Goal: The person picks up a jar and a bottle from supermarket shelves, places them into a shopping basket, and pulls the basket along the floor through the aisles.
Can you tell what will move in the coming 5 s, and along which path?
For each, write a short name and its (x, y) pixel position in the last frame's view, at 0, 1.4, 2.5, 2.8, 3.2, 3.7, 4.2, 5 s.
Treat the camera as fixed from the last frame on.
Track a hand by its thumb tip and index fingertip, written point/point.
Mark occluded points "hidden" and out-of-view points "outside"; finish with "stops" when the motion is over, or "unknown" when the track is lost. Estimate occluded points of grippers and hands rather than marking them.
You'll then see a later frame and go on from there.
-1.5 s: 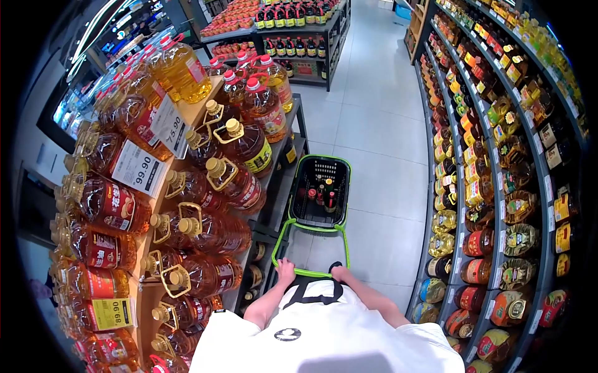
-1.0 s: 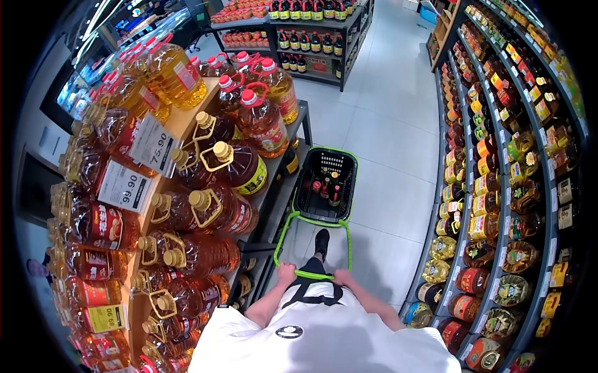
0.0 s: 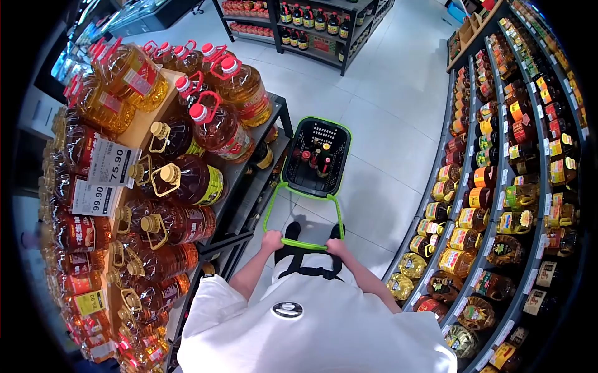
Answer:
black shopping basket with green handle: (316, 161) (330, 107) (354, 91) (359, 89) (354, 82) (332, 69) (315, 65) (281, 51)
left hand: (280, 244)/(280, 240) (335, 189)/(333, 188) (392, 160)/(389, 160) (401, 144)/(398, 145) (405, 131)/(400, 131) (385, 106)/(382, 109) (375, 98)/(373, 98) (337, 70)/(334, 69)
right hand: (327, 250)/(327, 249) (377, 181)/(377, 179) (417, 135)/(416, 133) (417, 118)/(416, 118) (416, 105)/(415, 106) (399, 83)/(397, 85) (386, 77)/(382, 77) (346, 55)/(346, 56)

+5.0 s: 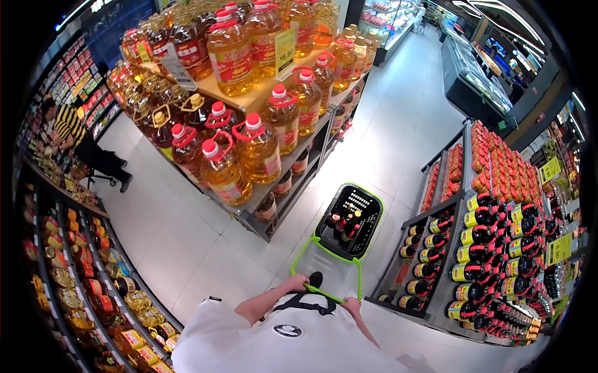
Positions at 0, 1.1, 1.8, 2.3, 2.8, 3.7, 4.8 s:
black shopping basket with green handle: (348, 223) (370, 152) (385, 135) (394, 127) (394, 117) (390, 100) (407, 90)
left hand: (304, 290)/(308, 286) (342, 204)/(342, 204) (353, 173)/(353, 172) (366, 158)/(366, 156) (372, 141)/(373, 140) (379, 115)/(379, 114) (390, 95)/(390, 95)
right hand: (340, 305)/(342, 304) (370, 227)/(373, 229) (381, 197)/(383, 199) (393, 185)/(393, 186) (398, 167)/(398, 169) (403, 137)/(404, 138) (416, 117)/(417, 118)

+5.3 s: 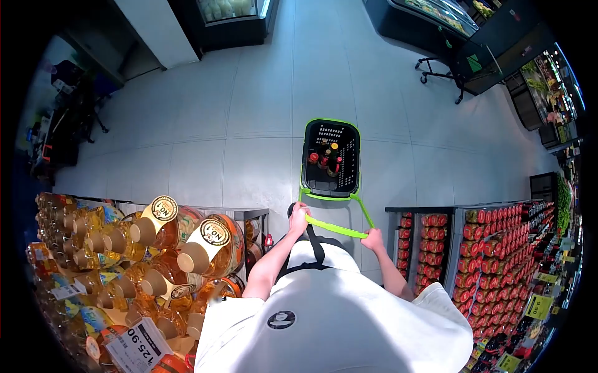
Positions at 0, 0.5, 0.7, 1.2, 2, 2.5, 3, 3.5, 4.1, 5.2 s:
black shopping basket with green handle: (331, 160) (319, 127) (315, 117) (318, 101) (297, 89) (292, 81) (303, 73) (313, 73) (337, 65) (376, 103)
left hand: (307, 217)/(308, 217) (283, 161)/(279, 156) (277, 133)/(273, 129) (290, 117)/(283, 106) (255, 91)/(263, 78) (255, 75)/(266, 64) (277, 54)/(288, 52) (287, 58)/(296, 58) (318, 43)/(326, 45) (367, 71)/(376, 75)
right hand: (364, 237)/(365, 237) (331, 203)/(334, 203) (318, 184)/(323, 186) (317, 165)/(321, 170) (252, 137)/(255, 145) (239, 117)/(241, 122) (247, 88)/(247, 95) (252, 73)/(250, 79) (279, 53)/(278, 58) (325, 65)/(323, 68)

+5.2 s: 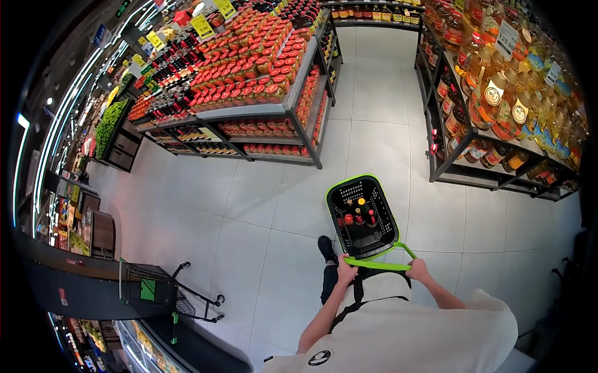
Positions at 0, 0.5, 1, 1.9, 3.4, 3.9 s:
black shopping basket with green handle: (362, 217) (338, 193) (327, 166) (357, 103) (356, 58) (365, 56)
left hand: (358, 264)/(348, 257) (329, 236)/(322, 225) (305, 203)/(300, 195) (328, 135)/(323, 136) (335, 71)/(334, 70) (346, 60)/(345, 58)
right hand: (409, 272)/(410, 270) (379, 254)/(382, 253) (349, 227)/(354, 228) (376, 158)/(378, 159) (378, 76)/(378, 75) (387, 62)/(386, 61)

